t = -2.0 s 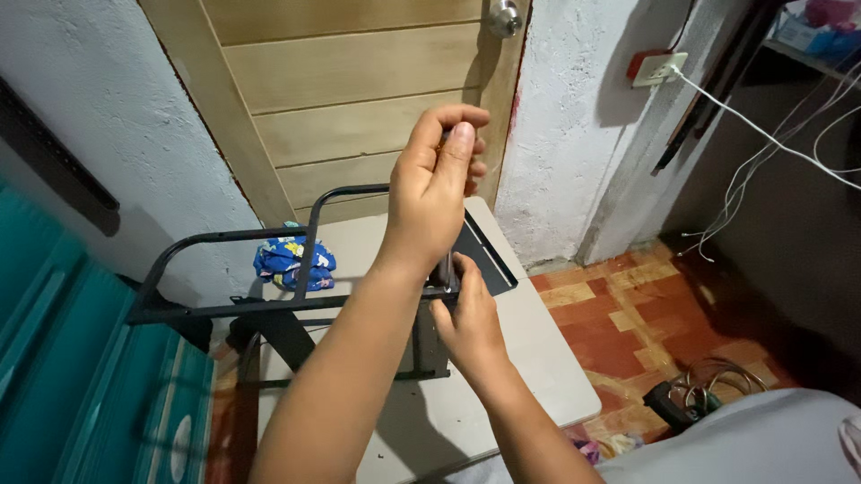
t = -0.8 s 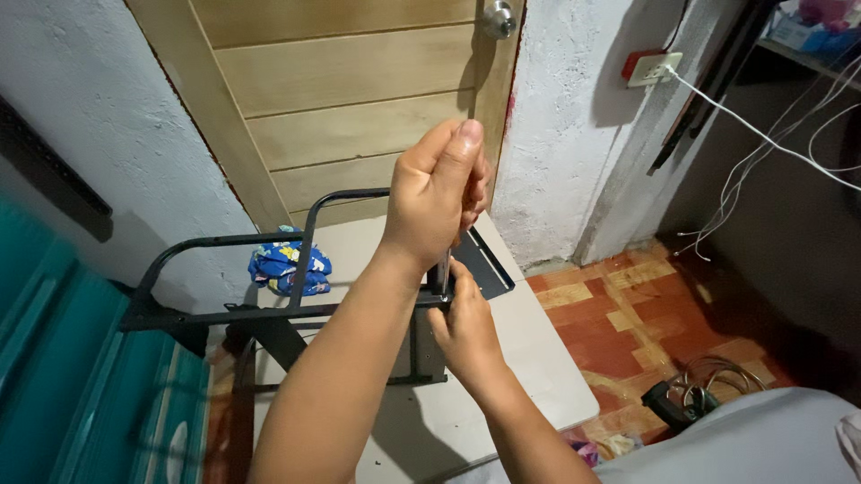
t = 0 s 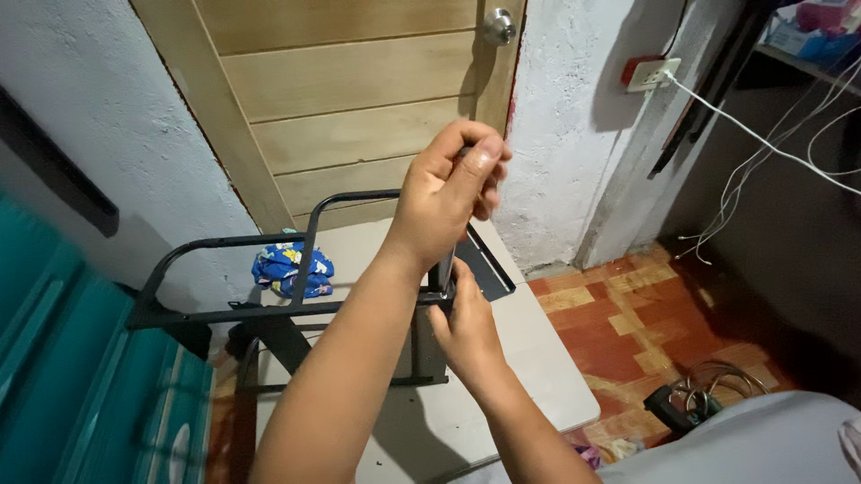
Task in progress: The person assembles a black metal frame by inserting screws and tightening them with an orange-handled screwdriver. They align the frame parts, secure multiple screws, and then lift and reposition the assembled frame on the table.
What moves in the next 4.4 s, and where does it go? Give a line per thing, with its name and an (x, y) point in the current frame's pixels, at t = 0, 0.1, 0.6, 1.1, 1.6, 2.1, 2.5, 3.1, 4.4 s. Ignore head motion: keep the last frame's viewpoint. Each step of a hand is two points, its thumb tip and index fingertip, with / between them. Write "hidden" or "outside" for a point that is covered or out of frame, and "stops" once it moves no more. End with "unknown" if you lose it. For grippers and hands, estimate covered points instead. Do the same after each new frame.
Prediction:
orange-handled screwdriver: (451, 245) (448, 263) (446, 263) (445, 264) (452, 235) (446, 231) (443, 221) (449, 256) (450, 230)
left hand: (490, 142)/(502, 161) (496, 144)/(508, 141) (475, 129)/(476, 161) (481, 127)/(484, 163) (482, 132)/(466, 175) (474, 131)/(471, 162) (473, 141)/(473, 145) (475, 123)/(485, 177) (468, 139)/(475, 169)

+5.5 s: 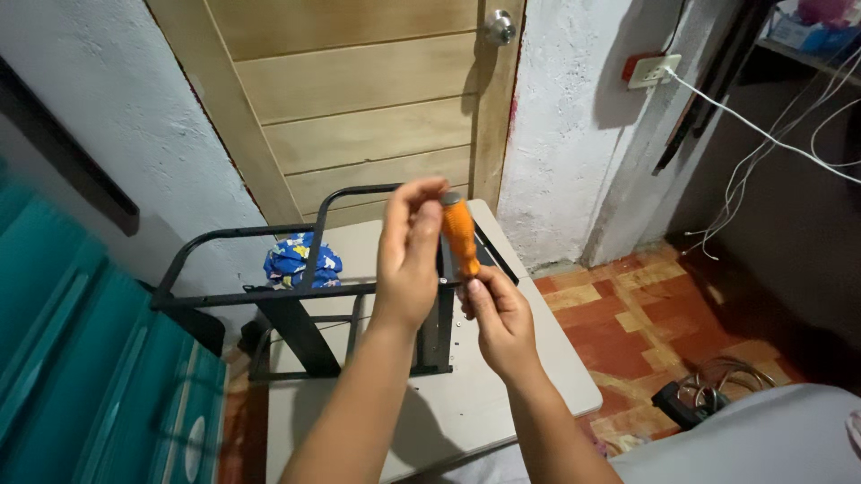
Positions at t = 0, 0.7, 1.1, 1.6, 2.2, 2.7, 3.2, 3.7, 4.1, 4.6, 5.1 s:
orange-handled screwdriver: (467, 255) (475, 253) (470, 257) (473, 257) (476, 257) (483, 260) (508, 257) (545, 283) (553, 284) (558, 290) (537, 285)
black metal rack frame: (330, 282) (327, 286) (327, 288) (327, 290) (326, 290) (340, 278) (355, 264) (367, 238) (381, 229) (385, 226) (388, 234)
left hand: (429, 207)/(440, 188) (435, 303)/(441, 295) (438, 296)/(439, 297) (365, 291)/(374, 276) (357, 282)/(361, 272) (374, 275)/(369, 266) (382, 262)/(377, 253) (388, 265)/(387, 255) (398, 284)/(399, 274) (385, 300)/(390, 291) (374, 311)/(381, 310)
right hand: (473, 284)/(460, 275) (465, 280)/(465, 276) (461, 282)/(461, 279) (462, 282)/(464, 281) (464, 273)/(461, 282) (470, 277)/(469, 282) (484, 268)/(489, 279) (500, 270)/(508, 298) (528, 273)/(522, 289) (545, 277)/(518, 283) (520, 280)/(515, 292)

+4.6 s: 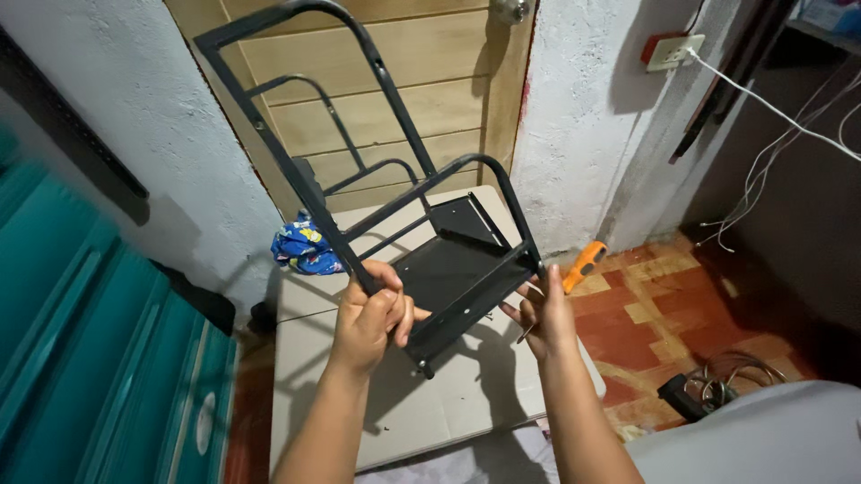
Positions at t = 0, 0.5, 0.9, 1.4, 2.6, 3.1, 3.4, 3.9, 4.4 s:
orange-handled screwdriver: (569, 282) (547, 277) (531, 281) (525, 287) (505, 311) (483, 313) (514, 313) (533, 275) (497, 265)
black metal rack frame: (391, 215) (395, 223) (394, 226) (377, 232) (384, 219) (379, 211) (376, 218) (368, 219) (357, 223)
left hand: (390, 290)/(396, 282) (379, 301)/(387, 300) (360, 294)/(372, 289) (340, 277)/(302, 249) (400, 279)/(407, 272) (366, 286)/(382, 303) (333, 291)/(353, 305) (296, 299)/(319, 322) (285, 307)/(306, 332)
right hand: (556, 269)/(528, 274) (530, 272)/(524, 284) (501, 288)/(500, 289) (491, 295)/(485, 295) (456, 313)/(463, 297) (436, 318)/(450, 315) (490, 311)/(484, 312) (506, 274)/(509, 258) (475, 276)/(482, 266)

